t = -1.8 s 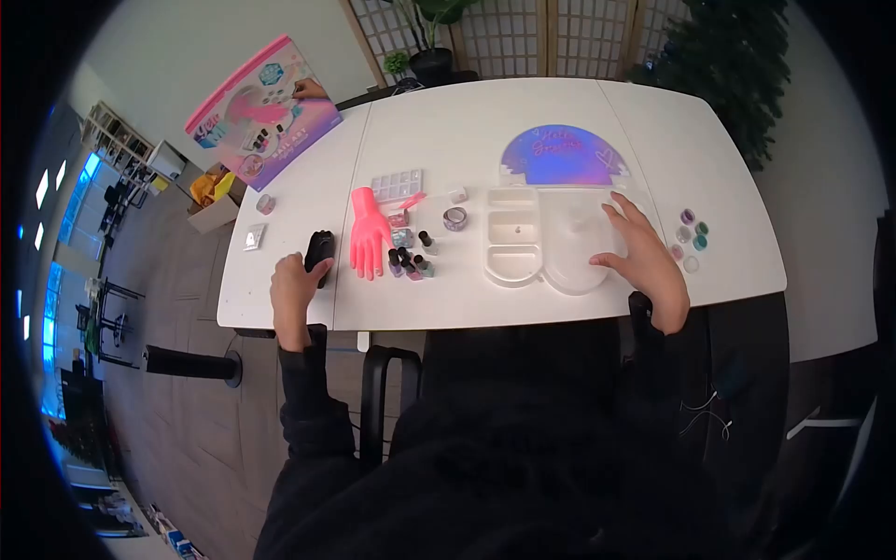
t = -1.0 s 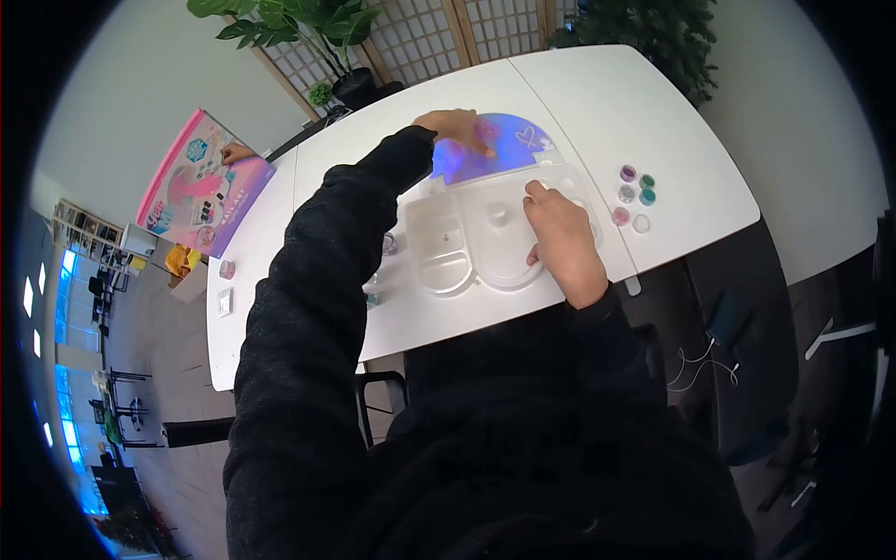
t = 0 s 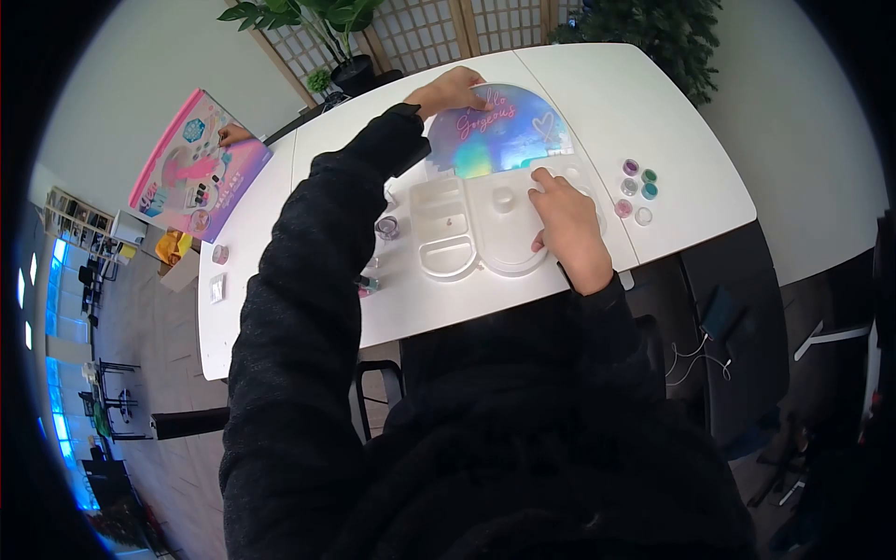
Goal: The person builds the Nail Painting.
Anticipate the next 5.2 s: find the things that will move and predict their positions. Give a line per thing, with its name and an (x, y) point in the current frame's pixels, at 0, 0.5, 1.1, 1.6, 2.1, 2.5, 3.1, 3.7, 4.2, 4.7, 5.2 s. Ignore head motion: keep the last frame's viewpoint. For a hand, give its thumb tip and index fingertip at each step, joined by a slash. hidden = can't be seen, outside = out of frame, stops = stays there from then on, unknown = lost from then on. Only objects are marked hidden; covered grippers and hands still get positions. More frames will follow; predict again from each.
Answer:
pink practice hand: (312, 265) (312, 265) (312, 265) (312, 265) (312, 265) (312, 265) (316, 256) (357, 195) (507, 192) stops
left hand: (492, 108)/(485, 88) (484, 114)/(502, 91) (485, 135)/(522, 99) (437, 189)/(425, 159) (434, 200)/(430, 189) (402, 195)/(397, 183) (330, 258)/(322, 233) (375, 206)/(360, 142) (521, 206)/(514, 151) (532, 218)/(515, 169) (531, 219)/(515, 167)
right hand: (546, 228)/(544, 207) (546, 229)/(542, 209) (548, 230)/(535, 193) (544, 221)/(535, 192) (543, 236)/(532, 188) (531, 246)/(530, 193) (533, 248)/(533, 194) (533, 242)/(534, 193) (534, 246)/(525, 168) (543, 239)/(517, 174) (545, 237)/(518, 175)

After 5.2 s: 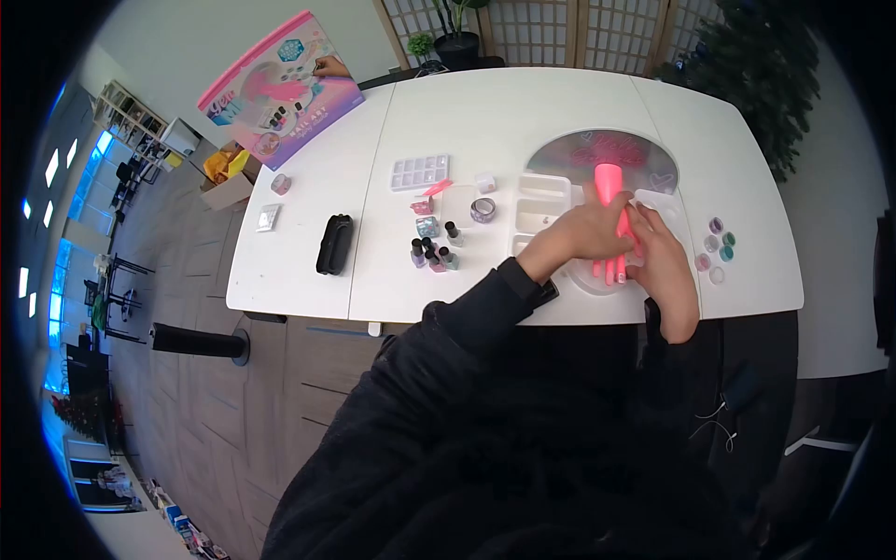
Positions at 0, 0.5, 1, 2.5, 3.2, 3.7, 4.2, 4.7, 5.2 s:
clear compartment case of nail tips: (420, 171) (420, 171) (420, 171) (426, 144) (548, 171) stops
small pink nail file: (437, 188) (437, 188) (437, 188) (437, 188) (437, 188) (437, 188) (445, 186) (454, 162) (499, 177)
left hand: (627, 245)/(622, 191) (552, 207)/(543, 180) (486, 209)/(499, 184) (404, 158)/(407, 114) (538, 153)/(539, 134) (464, 125)/(469, 108) (441, 169)/(437, 166) (448, 163)/(454, 155) (543, 183)/(544, 175)

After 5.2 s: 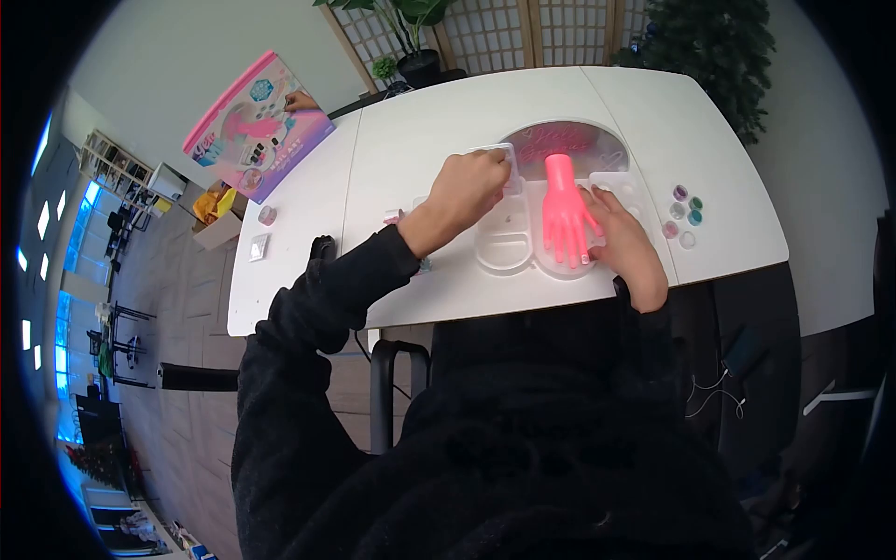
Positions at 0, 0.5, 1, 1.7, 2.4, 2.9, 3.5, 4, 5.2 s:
small pink nail file: (459, 181) (505, 191) stops
purple nail polish bottle: (395, 261) (396, 262) (397, 263) (397, 294) (388, 271) stops
small packet of pink decorations: (393, 216) (393, 216) (393, 216) (393, 216) (393, 216) (393, 216) (393, 215) (478, 197) (497, 220)
left hand: (495, 178)/(495, 172) (485, 188)/(490, 181) (409, 244)/(407, 217) (387, 293)/(362, 269) (386, 270)/(385, 262) (365, 271)/(367, 246) (394, 218)/(402, 203) (483, 199)/(486, 189) (447, 215)/(455, 204)

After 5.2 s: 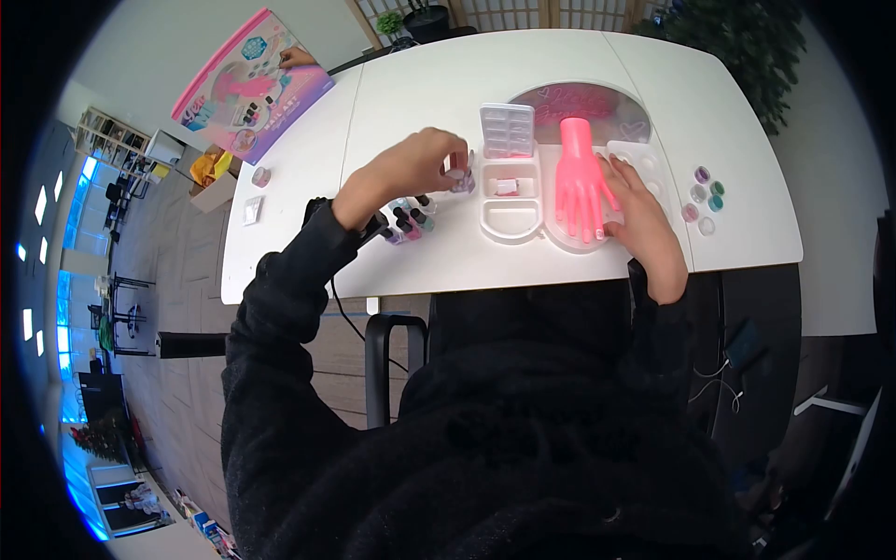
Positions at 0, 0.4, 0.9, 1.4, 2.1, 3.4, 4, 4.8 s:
round jar of purple beads: (461, 181) (505, 184) (522, 177) (526, 177) (521, 186) stops
small packet of lavender decorations: (461, 157) (461, 157) (461, 157) (461, 157) (461, 157) (461, 157) (522, 176) (520, 181)
left hand: (452, 178)/(461, 166) (501, 181)/(512, 167) (517, 187)/(532, 165) (524, 183)/(525, 162) (498, 177)/(501, 164) (509, 195)/(540, 175) (520, 186)/(527, 164) (494, 180)/(497, 163)

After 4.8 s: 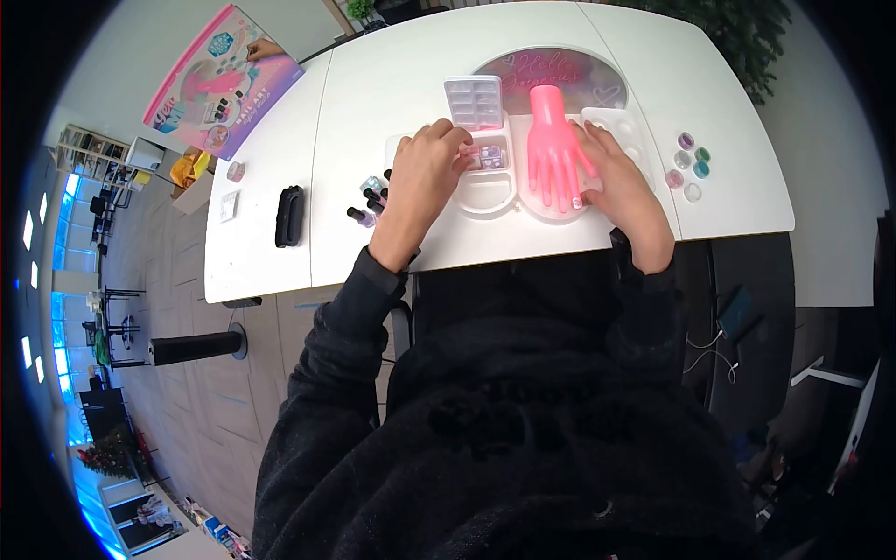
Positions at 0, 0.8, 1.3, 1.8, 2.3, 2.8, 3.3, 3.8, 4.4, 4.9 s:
small packet of blue decorations: (371, 185) (371, 185) (371, 185) (361, 164) (469, 157) stops
left hand: (465, 155)/(467, 136) (430, 161)/(445, 139) (356, 168)/(360, 152) (365, 177)/(358, 158) (468, 169)/(470, 143) (469, 164)/(469, 153) (466, 158)/(463, 149) (464, 159)/(467, 148) (467, 156)/(469, 147) (443, 152)/(464, 126)

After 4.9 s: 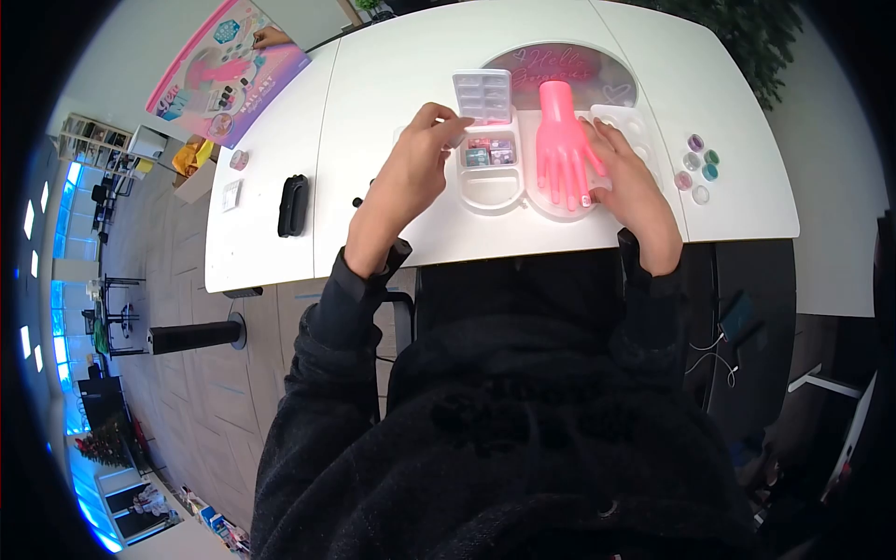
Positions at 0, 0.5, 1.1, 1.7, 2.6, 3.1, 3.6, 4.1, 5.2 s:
left hand: (451, 145)/(474, 119) (498, 153)/(511, 130) (499, 157)/(504, 146) (496, 153)/(500, 145) (492, 163)/(489, 148) (498, 157)/(493, 147) (484, 145)/(484, 140) (485, 149)/(489, 141) (472, 177)/(482, 164)

